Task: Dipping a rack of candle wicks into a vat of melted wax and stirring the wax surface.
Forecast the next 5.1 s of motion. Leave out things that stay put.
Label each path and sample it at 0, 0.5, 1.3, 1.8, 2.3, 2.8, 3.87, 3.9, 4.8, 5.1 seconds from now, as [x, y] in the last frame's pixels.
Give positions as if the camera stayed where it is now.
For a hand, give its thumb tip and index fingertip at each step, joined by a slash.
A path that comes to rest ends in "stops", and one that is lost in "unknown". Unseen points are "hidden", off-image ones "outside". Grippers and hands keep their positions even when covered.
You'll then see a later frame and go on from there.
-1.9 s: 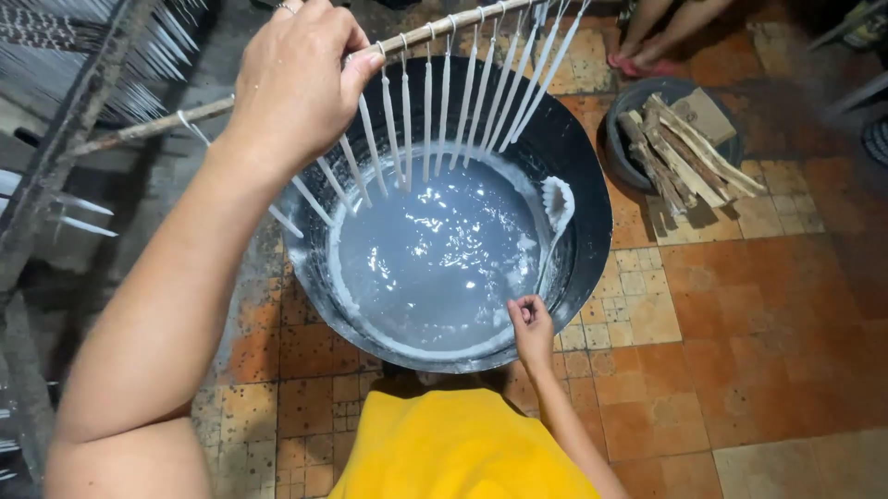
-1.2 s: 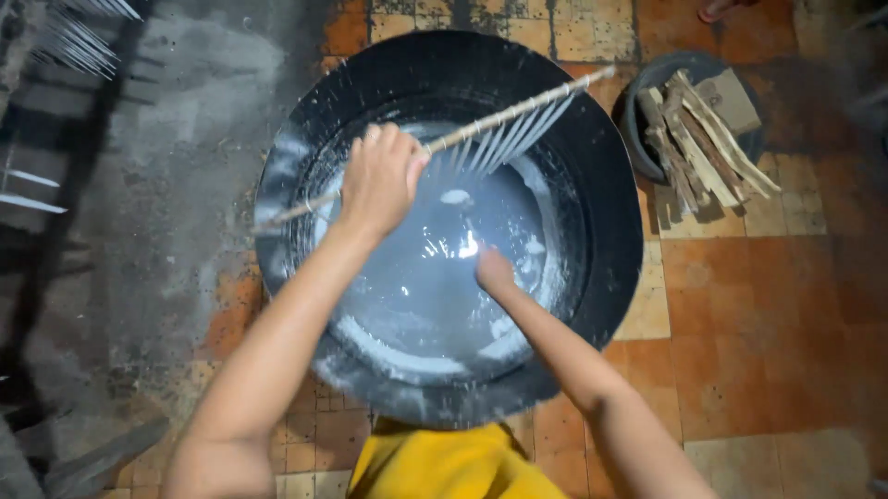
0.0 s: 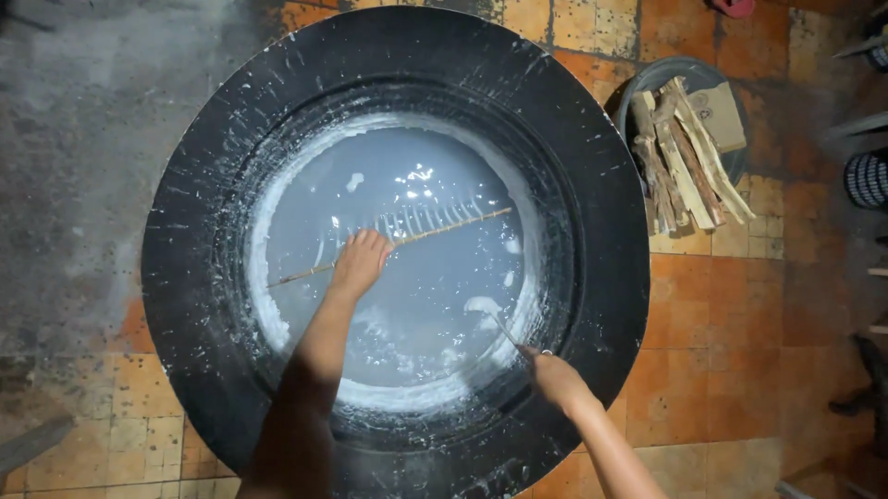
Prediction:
wooden rod with hanging candles: [400, 243] [400, 234] [453, 272] hidden hidden [277, 214] [366, 172] [369, 173] [391, 222] [390, 237]
wax-coated metal spoon: [502, 327] [499, 332] [478, 363] [489, 377] [490, 394] [486, 357] [411, 307] [422, 292] [505, 325] [491, 338]
left hand: [388, 251]/[383, 246] [391, 242]/[383, 238] [429, 301]/[393, 282] unknown
right hand: [553, 379]/[517, 345] [531, 385]/[518, 354] [489, 412]/[488, 385] [494, 429]/[494, 396] [494, 444]/[494, 407] [498, 406]/[495, 377] [447, 328]/[428, 314] [458, 319]/[438, 305] [553, 381]/[518, 341] [544, 386]/[507, 356]

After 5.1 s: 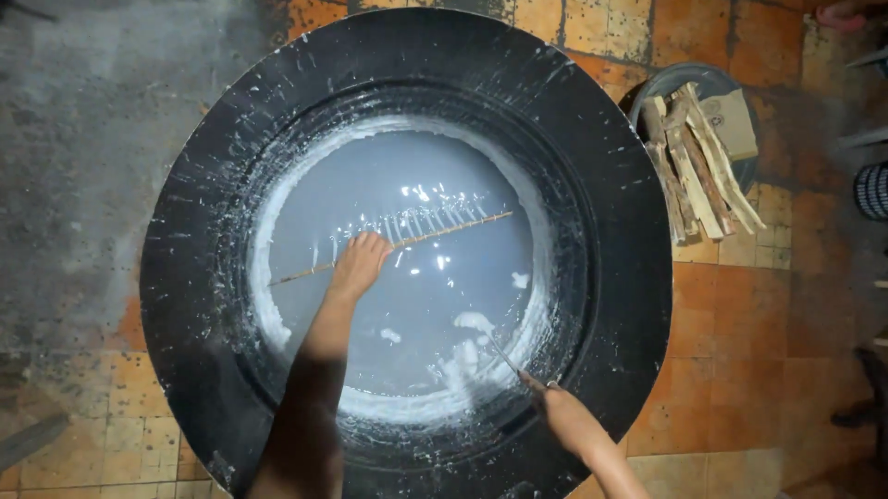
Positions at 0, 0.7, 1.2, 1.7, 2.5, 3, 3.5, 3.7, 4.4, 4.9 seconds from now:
wooden rod with hanging candles: [400, 244] [402, 223] [432, 355] hidden [365, 336] [369, 217] [386, 210] [388, 197] [401, 247] [410, 261]
wax-coated metal spoon: [502, 353] [487, 402] [484, 450] [488, 487] [504, 299] [429, 246] [463, 269] [493, 244] [494, 351] [478, 377]
left hand: [389, 253]/[382, 248] [382, 232]/[374, 233] [380, 370]/[313, 351] unknown
right hand: [556, 405]/[519, 372] [543, 489]/[496, 437] outside/[474, 488] outside [507, 341]/[510, 317] [438, 279]/[433, 265] [484, 305]/[477, 298] [506, 278]/[502, 263] [534, 395]/[505, 374] [504, 438]/[492, 434]

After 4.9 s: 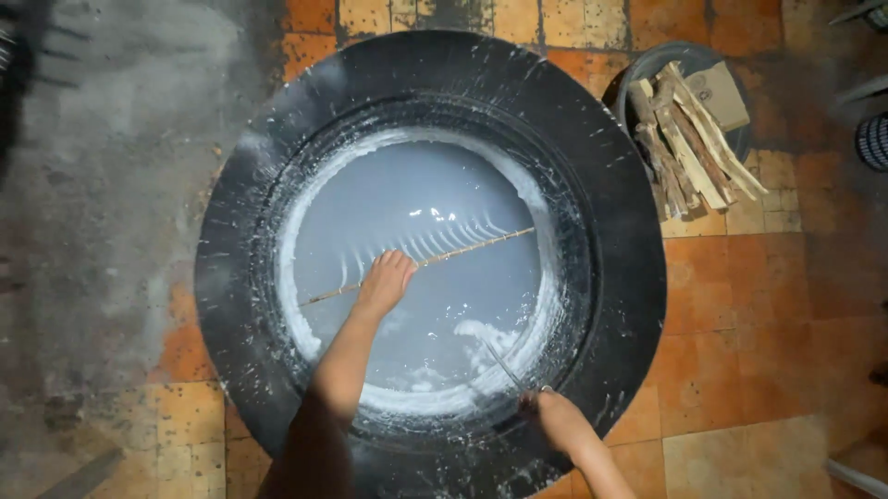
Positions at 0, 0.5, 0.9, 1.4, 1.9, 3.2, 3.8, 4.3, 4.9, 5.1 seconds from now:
wooden rod with hanging candles: [423, 262] [436, 270] [502, 334] hidden hidden [504, 278] [430, 247] [425, 265] [438, 242] [457, 258]
wax-coated metal spoon: [499, 360] [496, 383] [504, 388] [508, 386] [507, 402] [494, 386] [496, 376] [495, 371] [498, 374] [503, 382]
left hand: [413, 269]/[406, 271] [424, 279]/[413, 277] [485, 355]/[452, 340] unknown
right hand: [531, 414]/[519, 412] [507, 439]/[509, 436] [505, 438]/[505, 428] [512, 437]/[509, 426] [512, 451]/[506, 439] [507, 441]/[505, 442] [513, 440]/[508, 438] [512, 436]/[509, 431] [514, 440]/[507, 430] [513, 444]/[507, 433]

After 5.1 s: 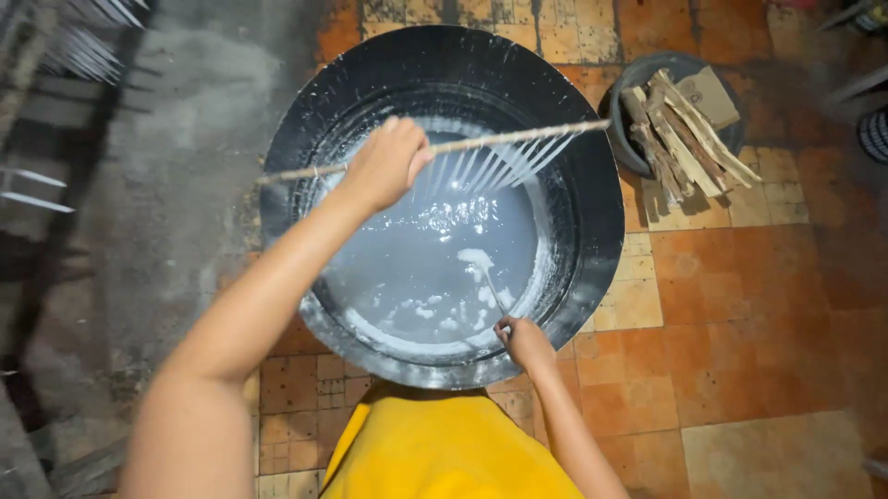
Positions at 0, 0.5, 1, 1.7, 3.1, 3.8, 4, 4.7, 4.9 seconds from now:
wooden rod with hanging candles: [441, 148] [451, 44] [437, 37] [404, 53] [420, 126] [422, 212] [425, 216] [421, 180] [421, 170]
wax-coated metal spoon: [491, 288] [495, 292] [495, 294] [506, 210] [488, 262] [492, 277] stops
left hand: [432, 155]/[417, 155] [436, 60]/[412, 66] [406, 51]/[377, 36] [388, 68]/[368, 66] [413, 134]/[399, 131] [417, 216]/[410, 215] [420, 223]/[413, 223] [411, 185]/[407, 187] [410, 177]/[404, 178]
right hand: [500, 335]/[496, 331] [500, 334]/[498, 334] [512, 335]/[496, 332] [508, 234]/[508, 230] [512, 274]/[503, 269] [514, 325]/[507, 327] [503, 339]/[516, 337] [500, 327]/[504, 331] [503, 333]/[502, 332]

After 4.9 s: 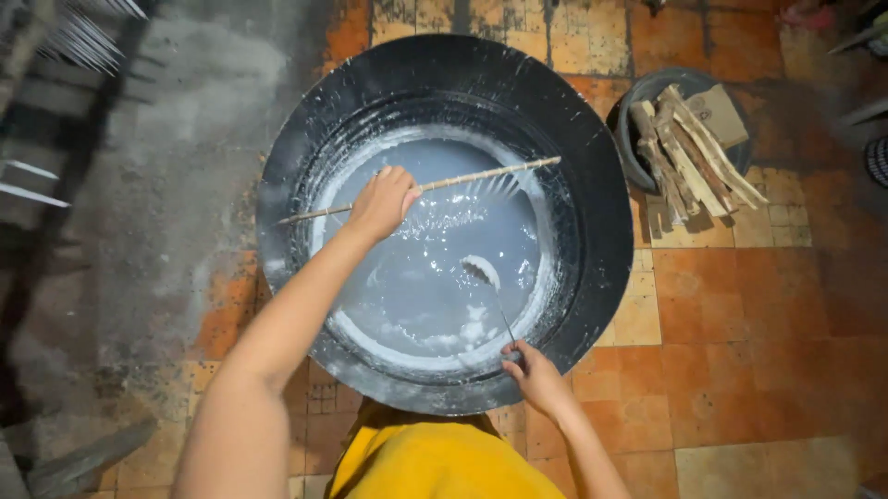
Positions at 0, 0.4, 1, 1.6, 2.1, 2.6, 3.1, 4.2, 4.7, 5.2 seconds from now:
wooden rod with hanging candles: [427, 187] [442, 148] [439, 66] [440, 24] [445, 92] [442, 178] [433, 208] [458, 113] [475, 81] [451, 100]
left hand: [416, 194]/[410, 195] [424, 159]/[405, 161] [417, 80]/[381, 86] [407, 40]/[371, 61] [427, 104]/[406, 97] [433, 184]/[425, 183] [426, 213]/[420, 212] [449, 122]/[426, 121] [461, 96]/[432, 90] [438, 114]/[415, 111]
right hand: [505, 362]/[504, 359] [504, 368]/[502, 363] [505, 368]/[503, 363] [502, 366]/[500, 362] [499, 365]/[499, 363] [496, 351]/[497, 355] [494, 342]/[496, 343] [499, 355]/[502, 356] [501, 360]/[502, 355] [509, 341]/[510, 323]

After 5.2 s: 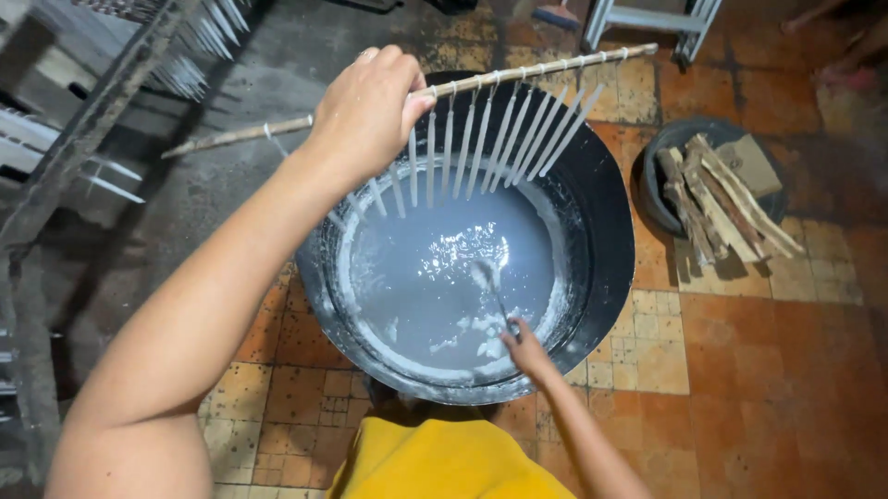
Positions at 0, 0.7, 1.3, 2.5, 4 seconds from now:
wooden rod with hanging candles: [441, 90] [409, 84] [424, 110] [444, 236] [467, 137]
wax-coated metal spoon: [498, 295] [463, 212] [461, 244] [500, 306] [484, 318]
left hand: [431, 101]/[413, 98] [401, 93]/[388, 94] [413, 119]/[401, 120] [435, 241]/[431, 240] [456, 147]/[436, 144]
right hand: [502, 334]/[506, 321] [461, 233]/[464, 232] [481, 261]/[481, 268] [534, 342]/[527, 345] [500, 354]/[498, 342]

